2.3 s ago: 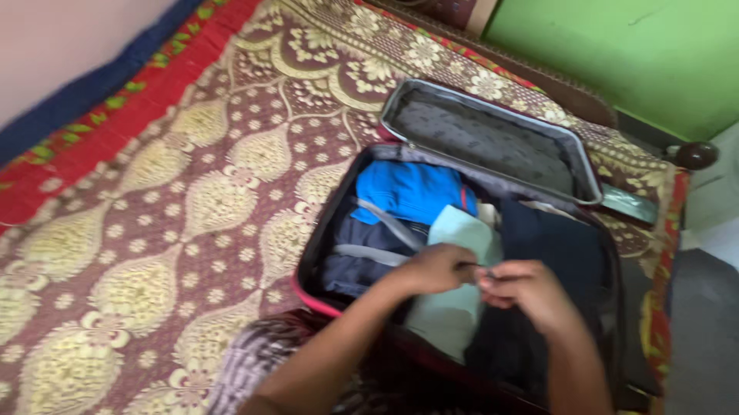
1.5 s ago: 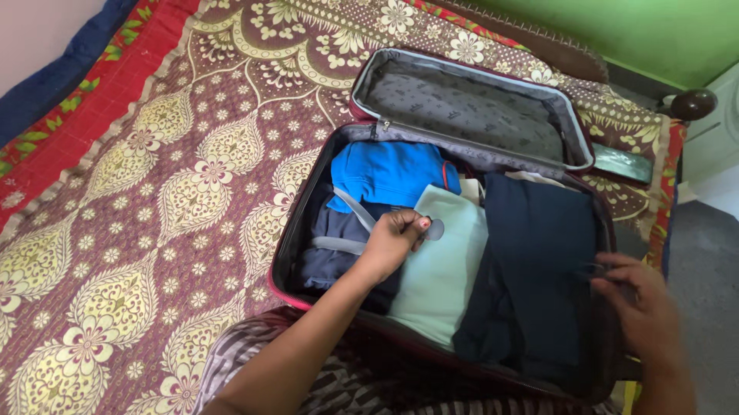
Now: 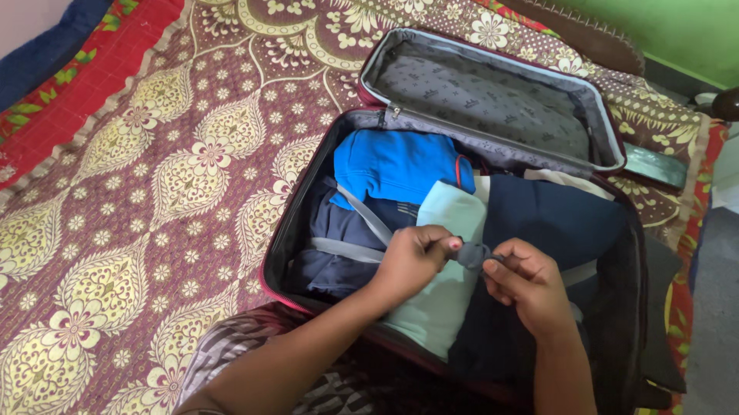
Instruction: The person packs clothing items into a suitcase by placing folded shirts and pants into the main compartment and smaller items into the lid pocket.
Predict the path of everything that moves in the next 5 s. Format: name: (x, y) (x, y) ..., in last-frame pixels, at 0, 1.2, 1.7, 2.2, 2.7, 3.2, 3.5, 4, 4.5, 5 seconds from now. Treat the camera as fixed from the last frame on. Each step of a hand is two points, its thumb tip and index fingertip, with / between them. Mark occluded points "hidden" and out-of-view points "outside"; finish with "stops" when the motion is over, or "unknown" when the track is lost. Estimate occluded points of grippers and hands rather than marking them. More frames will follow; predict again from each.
grey strap with round buckle tab: (395, 246) (397, 248) (390, 243) (303, 229) (295, 217) (309, 213) (306, 205) (301, 195) (318, 218) (316, 231)
grey strap with ring buckle: (543, 271) (550, 286) (544, 286) (522, 256) (534, 257) (540, 261) stops
left hand: (459, 242)/(457, 254) (453, 254)/(459, 253) (444, 255)/(450, 251) (321, 180)/(324, 174) (283, 216)/(283, 203) (294, 203)/(308, 192) (295, 202)/(308, 180) (302, 204)/(298, 198) (333, 203)/(322, 209) (328, 207)/(322, 201)
right hand: (493, 261)/(496, 264) (478, 261)/(478, 268) (477, 266)/(478, 269) (507, 255)/(509, 257) (521, 255)/(520, 256) stops

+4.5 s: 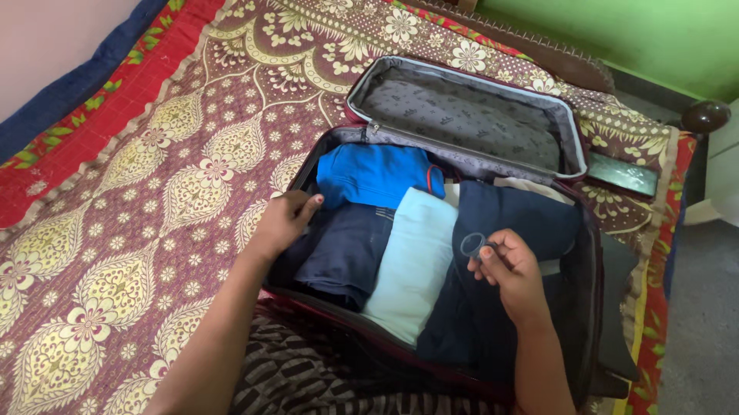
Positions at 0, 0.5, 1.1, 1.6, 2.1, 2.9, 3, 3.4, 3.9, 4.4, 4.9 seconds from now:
grey strap with round buckle tab: (305, 221) (303, 232) (367, 233) (364, 233) (364, 234) (366, 235) (366, 235) (366, 235) (363, 234) (364, 224) (376, 222)
grey strap with ring buckle: (498, 252) (498, 254) (497, 259) (483, 261) (486, 258) (490, 263) (489, 263) (492, 263) (492, 263) (489, 254) (470, 248)
left hand: (318, 207)/(308, 213) (314, 210)/(308, 205) (417, 235)/(414, 235) (424, 241)/(420, 245) (419, 246)/(419, 243) (421, 239)/(416, 241) (420, 240)/(414, 241) (418, 237)/(413, 239) (419, 242)/(417, 242) (414, 228)/(413, 228) (407, 179)/(402, 165)
right hand: (484, 248)/(484, 251) (484, 246)/(483, 250) (447, 245)/(446, 246) (439, 245)/(440, 247) (435, 244)/(436, 244) (439, 241)/(441, 241) (439, 239)/(441, 241) (439, 244)/(443, 246) (441, 252)/(443, 253) (509, 235)/(516, 237) (508, 206)/(520, 197)

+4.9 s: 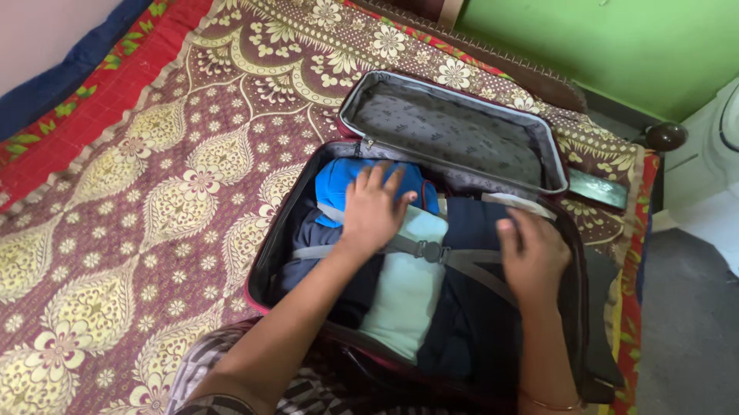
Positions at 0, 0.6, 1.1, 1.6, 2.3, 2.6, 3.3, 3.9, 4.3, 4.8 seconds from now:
left hand: (407, 198)/(401, 183) (440, 248)/(431, 206) (450, 312)/(449, 266) (476, 348)/(451, 291) (501, 364)/(512, 312) (463, 320)/(465, 277) (485, 305)/(481, 253) (479, 353)/(521, 264) (565, 298)/(543, 229) (590, 311)/(570, 241)
right hand: (505, 225)/(516, 216) (470, 254)/(498, 227) (446, 315)/(463, 274) (506, 297)/(514, 282) (497, 236)/(505, 211) (464, 303)/(491, 269) (465, 363)/(504, 324) (473, 379)/(537, 318) (650, 353)/(654, 352) (647, 352)/(629, 350)

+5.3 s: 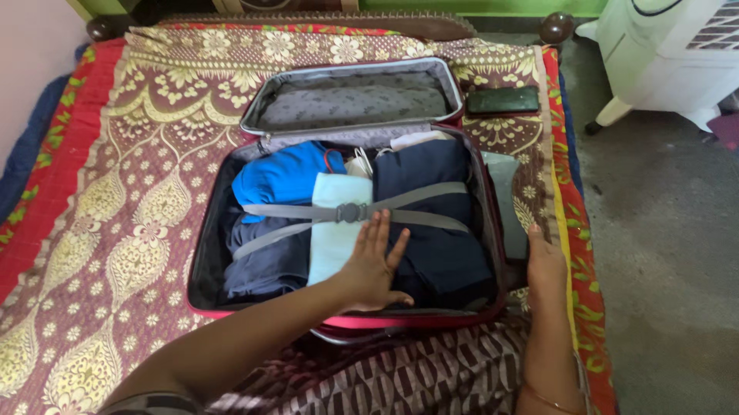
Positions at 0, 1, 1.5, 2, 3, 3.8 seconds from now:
red suitcase: (352, 194) (348, 193) (357, 178) (350, 174) (331, 179) (295, 192)
left hand: (414, 301)/(408, 224) (177, 249)/(183, 258) (210, 271)/(212, 253) (212, 253)/(220, 253) (179, 203)/(186, 199) (143, 292)/(153, 289)
right hand: (536, 227)/(531, 238) (526, 211)/(535, 232) (516, 203)/(529, 215) (343, 160)/(360, 155) (454, 214)/(442, 204) (419, 195)/(433, 185)

